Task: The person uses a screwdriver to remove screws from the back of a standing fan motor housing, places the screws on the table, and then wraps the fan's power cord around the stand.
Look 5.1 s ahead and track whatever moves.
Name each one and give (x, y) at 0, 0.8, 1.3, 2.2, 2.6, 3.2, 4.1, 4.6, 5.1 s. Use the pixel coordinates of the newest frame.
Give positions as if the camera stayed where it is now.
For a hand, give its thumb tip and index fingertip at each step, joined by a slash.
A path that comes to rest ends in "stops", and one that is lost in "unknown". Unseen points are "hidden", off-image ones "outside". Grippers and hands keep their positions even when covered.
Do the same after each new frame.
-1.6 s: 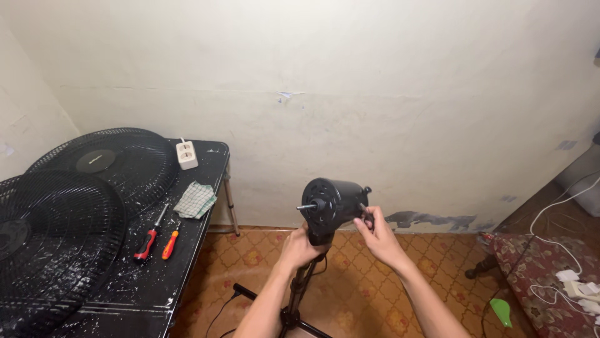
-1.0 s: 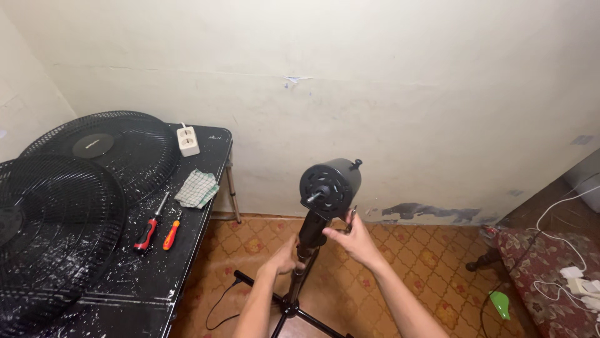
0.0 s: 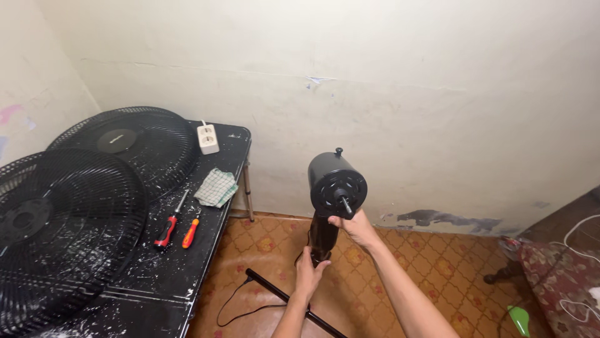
black standing fan (motor housing on stand): (330, 208) (333, 208) (330, 210) (321, 207) (324, 203) (304, 229) (322, 238) (322, 238) (289, 206)
red and black handled screwdriver: (171, 224) (171, 224) (171, 224) (173, 217) (178, 217) (215, 193) (301, 272) (346, 261) (360, 279)
silver metal screwdriver bit: hidden (321, 241) (191, 251) (191, 256) stops
left hand: (330, 260)/(315, 248) (311, 265)/(310, 257) (186, 265)/(181, 259) (171, 234)/(164, 217) (171, 227)/(166, 224) (216, 211)/(206, 204) (310, 269)/(300, 264) (317, 271)/(320, 264) (294, 268)/(278, 255)
right hand: (328, 218)/(329, 205) (315, 249)/(302, 248) (320, 227)/(343, 215) (312, 225)/(324, 217) (318, 226)/(329, 221) (318, 250)/(311, 227) (342, 226)/(356, 221) (348, 281)/(349, 267) (358, 281)/(357, 285)

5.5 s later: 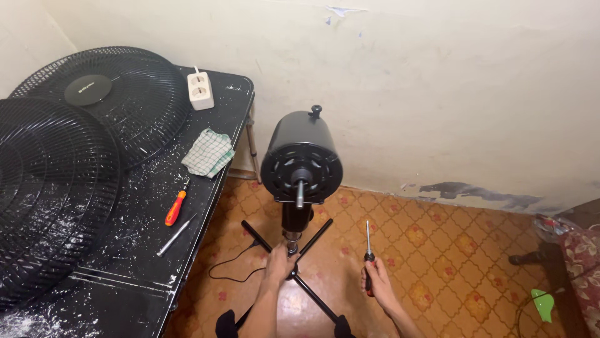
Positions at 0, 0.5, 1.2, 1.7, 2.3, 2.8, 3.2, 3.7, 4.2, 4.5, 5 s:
black standing fan (motor housing on stand): (299, 192) (292, 186) (286, 196) (316, 179) (310, 180) (299, 177) (297, 171) (296, 176) (332, 194) (322, 188) (293, 178)
red and black handled screwdriver: (369, 260) (361, 261) (221, 241) (143, 204) (129, 209) stops
left hand: (299, 253)/(292, 243) (291, 258)/(273, 231) (224, 243)/(223, 234) (140, 213)/(134, 207) (291, 240)/(274, 171) (300, 205)/(291, 176) (299, 194)/(279, 165) (299, 203)/(287, 175) (306, 232)/(316, 211) (311, 214)/(312, 189) (302, 206)/(290, 186)
right hand: (367, 261)/(364, 264) (368, 263)/(358, 259) (277, 274)/(278, 268) (289, 265)/(298, 251) (273, 250)/(276, 235) (260, 215)/(285, 206) (266, 193)/(300, 197) (270, 192)/(309, 203) (273, 197)/(310, 205) (274, 198)/(310, 202) (270, 206)/(301, 200)

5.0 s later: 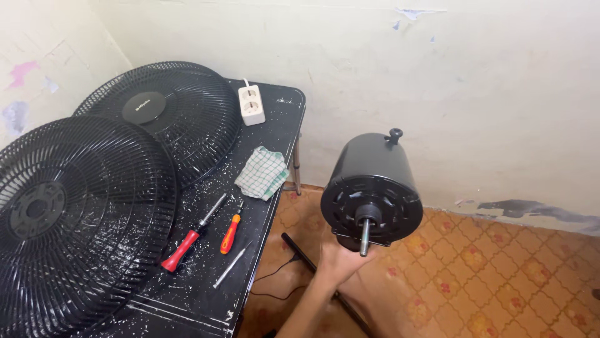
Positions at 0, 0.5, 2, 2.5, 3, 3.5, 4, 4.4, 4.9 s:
black standing fan (motor housing on stand): (367, 211) (377, 216) (417, 231) (404, 222) (404, 241) (416, 253) (415, 277) (389, 279) (335, 269)
left hand: (379, 244)/(364, 220) (381, 252)/(367, 224) (368, 275)/(357, 255) (367, 285)/(344, 260) (356, 279)/(351, 265) (358, 275)/(347, 262) (363, 281)/(363, 264) (358, 275)/(352, 273) (343, 276)/(340, 275)
right hand: (330, 234)/(363, 228) (339, 230)/(371, 240) (346, 285)/(346, 268) (550, 293)/(574, 226) (423, 276)/(460, 201) (452, 293)/(433, 207) (439, 279)/(450, 221) (427, 263)/(425, 254) (371, 309)/(367, 300)

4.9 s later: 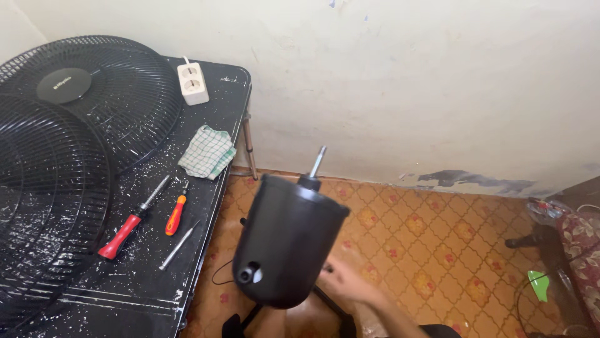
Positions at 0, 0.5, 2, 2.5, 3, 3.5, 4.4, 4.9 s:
black standing fan (motor housing on stand): (287, 244) (292, 245) (281, 287) stops
black power cord: (219, 279) (350, 239) (361, 204) (428, 202) (423, 193) (358, 225) (356, 239) (330, 239)
left hand: (296, 250)/(293, 249) (292, 243)/(289, 242) (391, 258)/(388, 256) (397, 247)/(396, 252) (403, 257)/(389, 244) (367, 255)/(369, 248) (359, 249)/(360, 248) (342, 245)/(351, 251)
right hand: (317, 275)/(313, 267) (350, 226)/(345, 232) (337, 228)/(335, 219) (487, 172)/(476, 165) (458, 200)/(443, 201) (395, 277)/(387, 253) (376, 268)/(370, 261) (344, 266)/(361, 265)

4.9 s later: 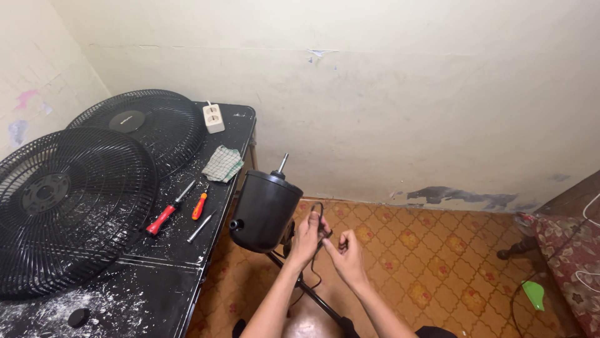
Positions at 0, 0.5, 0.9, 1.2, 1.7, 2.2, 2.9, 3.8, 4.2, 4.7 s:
black power cord: (319, 230) (304, 233) (310, 236) (330, 243) (315, 225) (316, 232) (339, 243) (321, 238) (319, 236) (337, 253)
left hand: (316, 212)/(326, 223) (304, 199)/(310, 213) (321, 211)/(317, 227) (332, 225)/(335, 242) (317, 211)/(312, 226) (320, 215)/(320, 215) (355, 251)/(353, 255) (325, 221)/(332, 234) (327, 232)/(330, 230) (353, 262)/(335, 261)
right hand: (325, 241)/(339, 241) (302, 311)/(299, 284) (320, 267)/(318, 267) (338, 239)/(342, 232) (360, 234)/(361, 230) (328, 250)/(332, 237) (348, 242)/(362, 236) (328, 274)/(333, 265) (335, 253)/(338, 241) (347, 233)/(341, 236)

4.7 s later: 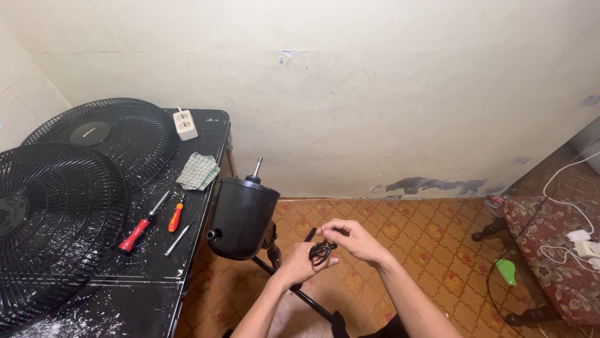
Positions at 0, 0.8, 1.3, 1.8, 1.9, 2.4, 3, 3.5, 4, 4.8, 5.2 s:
black power cord: (320, 253) (309, 245) (292, 250) (292, 243) (295, 244) (296, 246) (292, 241) (293, 242) (289, 242) (307, 245) (316, 250)
left hand: (336, 261)/(319, 261) (324, 253)/(320, 220) (295, 229)/(313, 222) (296, 227)/(310, 219) (303, 227)/(312, 226) (311, 233)/(319, 224) (300, 224)/(309, 235) (299, 221)/(307, 243) (295, 216)/(302, 236) (304, 220)/(311, 237) (310, 222)/(319, 245)
right hand: (328, 233)/(323, 236) (316, 236)/(316, 237) (323, 233)/(331, 226) (313, 240)/(311, 234) (314, 240)/(313, 234) (311, 238)/(308, 232) (308, 251)/(303, 250) (311, 247)/(307, 244) (309, 257)/(309, 250) (316, 259)/(323, 248) (308, 257)/(319, 226)

